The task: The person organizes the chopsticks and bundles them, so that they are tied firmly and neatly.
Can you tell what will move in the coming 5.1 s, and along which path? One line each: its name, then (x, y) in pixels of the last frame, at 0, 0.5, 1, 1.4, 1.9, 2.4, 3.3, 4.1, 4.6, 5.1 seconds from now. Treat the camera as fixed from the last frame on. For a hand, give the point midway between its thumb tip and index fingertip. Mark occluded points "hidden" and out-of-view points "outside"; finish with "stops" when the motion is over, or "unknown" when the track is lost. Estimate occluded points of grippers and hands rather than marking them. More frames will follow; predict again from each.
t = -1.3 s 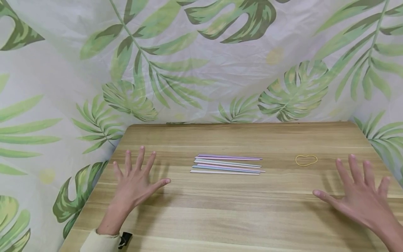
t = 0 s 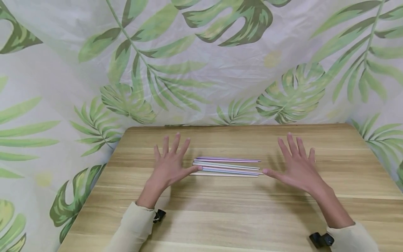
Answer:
bundle of pastel chopsticks: (226, 167) (226, 167) (226, 167) (226, 167) (228, 167) (228, 169) (229, 174) stops
left hand: (188, 152) (198, 147) (206, 148) (206, 154) (204, 160) (202, 167) (202, 173) stops
right hand: (264, 153) (253, 146) (243, 146) (239, 155) (239, 163) (239, 169) (239, 172) (240, 173) stops

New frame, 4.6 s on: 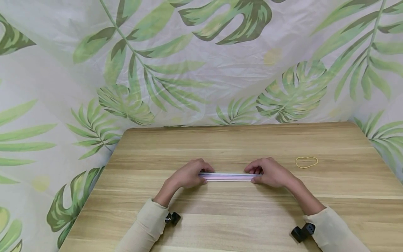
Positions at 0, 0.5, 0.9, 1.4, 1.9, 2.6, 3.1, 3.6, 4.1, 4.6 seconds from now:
bundle of pastel chopsticks: (230, 177) (230, 178) (230, 178) (231, 178) (231, 179) (231, 180) (231, 179) (232, 173) (234, 166) (235, 161)
left hand: (202, 177) (203, 176) (203, 178) (204, 178) (204, 178) (204, 179) (204, 178) (204, 173) (206, 168) (205, 162)
right hand: (240, 175) (241, 177) (241, 177) (242, 177) (242, 179) (243, 179) (243, 182) (243, 174) (244, 165) (246, 161)

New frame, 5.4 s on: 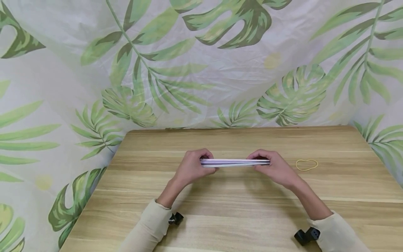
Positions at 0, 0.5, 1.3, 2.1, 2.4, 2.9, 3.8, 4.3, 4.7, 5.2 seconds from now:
right hand: (242, 163) (240, 166) (237, 171) (236, 166) (237, 166) (245, 162) (245, 159) (246, 157) (249, 156) (246, 158)

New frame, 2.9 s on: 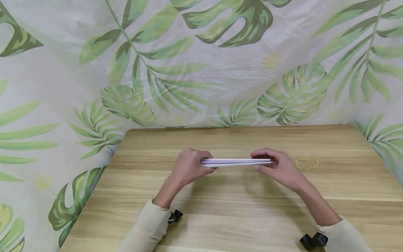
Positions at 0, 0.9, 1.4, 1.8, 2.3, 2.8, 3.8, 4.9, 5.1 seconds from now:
right hand: (245, 161) (245, 158) (246, 157) (249, 156) (246, 158) (247, 158) (248, 157) (294, 157) (293, 160)

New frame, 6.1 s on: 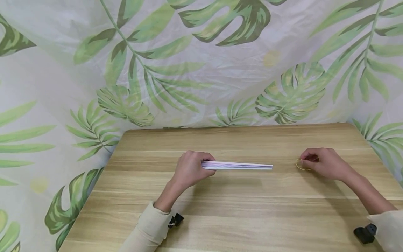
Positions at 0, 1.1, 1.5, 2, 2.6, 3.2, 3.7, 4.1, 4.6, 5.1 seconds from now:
bundle of pastel chopsticks: (236, 166) (237, 166) (239, 167) (238, 164) (237, 162) (235, 160) (232, 157) stops
yellow rubber band: (304, 165) (284, 166) (278, 164) (268, 166) (260, 167) (261, 168) (260, 167) (261, 170) (262, 172) (258, 173)
left hand: (207, 167) (208, 167) (209, 168) (209, 166) (208, 165) (205, 163) (203, 160) stops
right hand: (291, 161) (273, 161) (265, 157) (258, 162) (253, 173) (252, 174) (251, 171) (253, 168) (253, 171) (248, 179)

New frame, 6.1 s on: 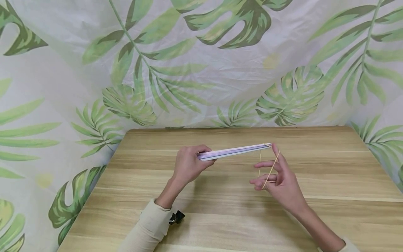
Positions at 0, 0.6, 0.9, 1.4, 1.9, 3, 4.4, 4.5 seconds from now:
bundle of pastel chopsticks: (235, 151) (236, 155) (236, 157) (238, 160) (240, 161) (239, 159) (237, 156) (236, 156)
yellow rubber band: (268, 167) (262, 171) (271, 170) (274, 165) (268, 164) (262, 166) (259, 164) (258, 165)
right hand: (256, 161) (251, 164) (258, 161) (258, 155) (251, 162) (249, 168) (247, 169) (245, 169)

